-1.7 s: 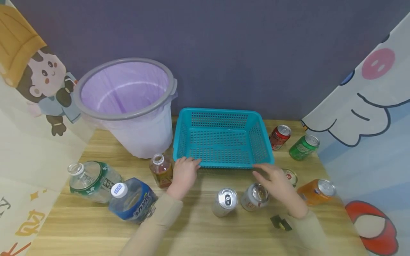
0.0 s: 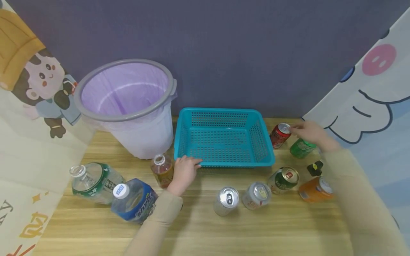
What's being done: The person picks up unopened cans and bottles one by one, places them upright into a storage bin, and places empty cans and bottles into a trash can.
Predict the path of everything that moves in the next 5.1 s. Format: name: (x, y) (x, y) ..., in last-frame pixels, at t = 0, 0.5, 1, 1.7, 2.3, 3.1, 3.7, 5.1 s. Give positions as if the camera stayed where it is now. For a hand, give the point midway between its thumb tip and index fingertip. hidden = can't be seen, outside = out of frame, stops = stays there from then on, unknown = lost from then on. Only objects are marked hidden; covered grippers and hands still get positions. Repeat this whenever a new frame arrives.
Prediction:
right hand: (293, 128) (304, 125) (311, 128) (312, 132) (308, 134) (304, 138) (305, 144) (308, 143)

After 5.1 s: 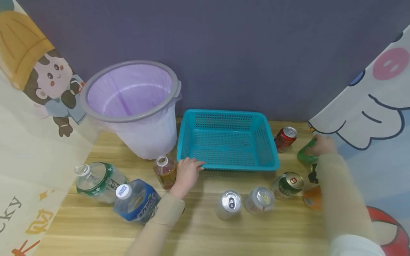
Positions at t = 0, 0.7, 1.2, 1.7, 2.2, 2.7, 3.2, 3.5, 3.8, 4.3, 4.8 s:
green soda can: (310, 153) (318, 143) (323, 134) (320, 130) (303, 128) (282, 130) (263, 131) (259, 131) (258, 133) (253, 133) (249, 133)
right hand: (314, 147) (322, 140) (328, 131) (324, 126) (308, 124) (286, 128) (265, 130) (261, 131) (260, 132) (254, 129) (249, 130)

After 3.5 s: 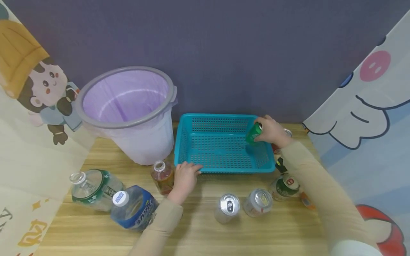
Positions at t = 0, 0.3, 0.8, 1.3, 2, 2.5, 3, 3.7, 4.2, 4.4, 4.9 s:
green soda can: (255, 133) (254, 135) (249, 135) (246, 136) stops
right hand: (257, 132) (255, 134) (250, 131) (245, 132) (244, 134) (243, 134) (242, 133) (244, 131) (248, 129) (251, 128) (258, 132)

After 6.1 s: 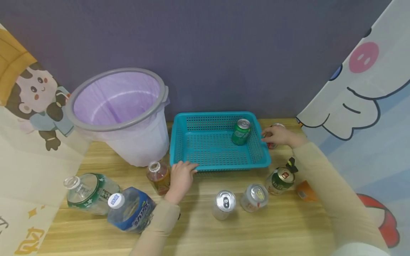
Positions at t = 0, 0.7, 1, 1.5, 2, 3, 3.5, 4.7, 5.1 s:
right hand: (264, 138) (272, 139) (275, 137) (278, 134) (279, 130) (276, 130) (276, 130) (272, 134) (272, 135)

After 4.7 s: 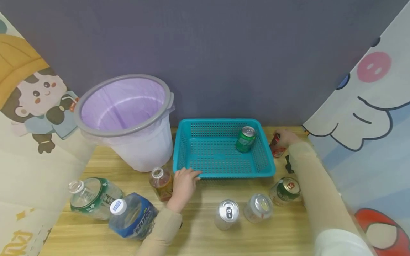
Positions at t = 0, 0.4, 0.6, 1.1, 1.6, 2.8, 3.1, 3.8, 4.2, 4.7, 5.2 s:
red cola can: (279, 145) (278, 145) (279, 145) (279, 145) (280, 146) (287, 147) (289, 145) (286, 136) (281, 136) (265, 139) (257, 146)
right hand: (277, 142) (277, 142) (278, 142) (278, 143) (279, 144) (289, 144) (291, 141) (289, 134) (283, 134) (269, 137) (260, 143)

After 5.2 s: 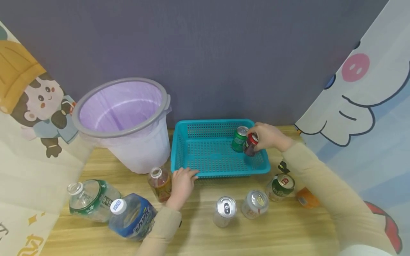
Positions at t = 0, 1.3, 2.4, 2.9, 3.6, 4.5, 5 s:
red cola can: (252, 144) (245, 154) stops
right hand: (254, 142) (246, 152) (243, 155) (242, 154) (242, 154) (242, 149) (245, 142)

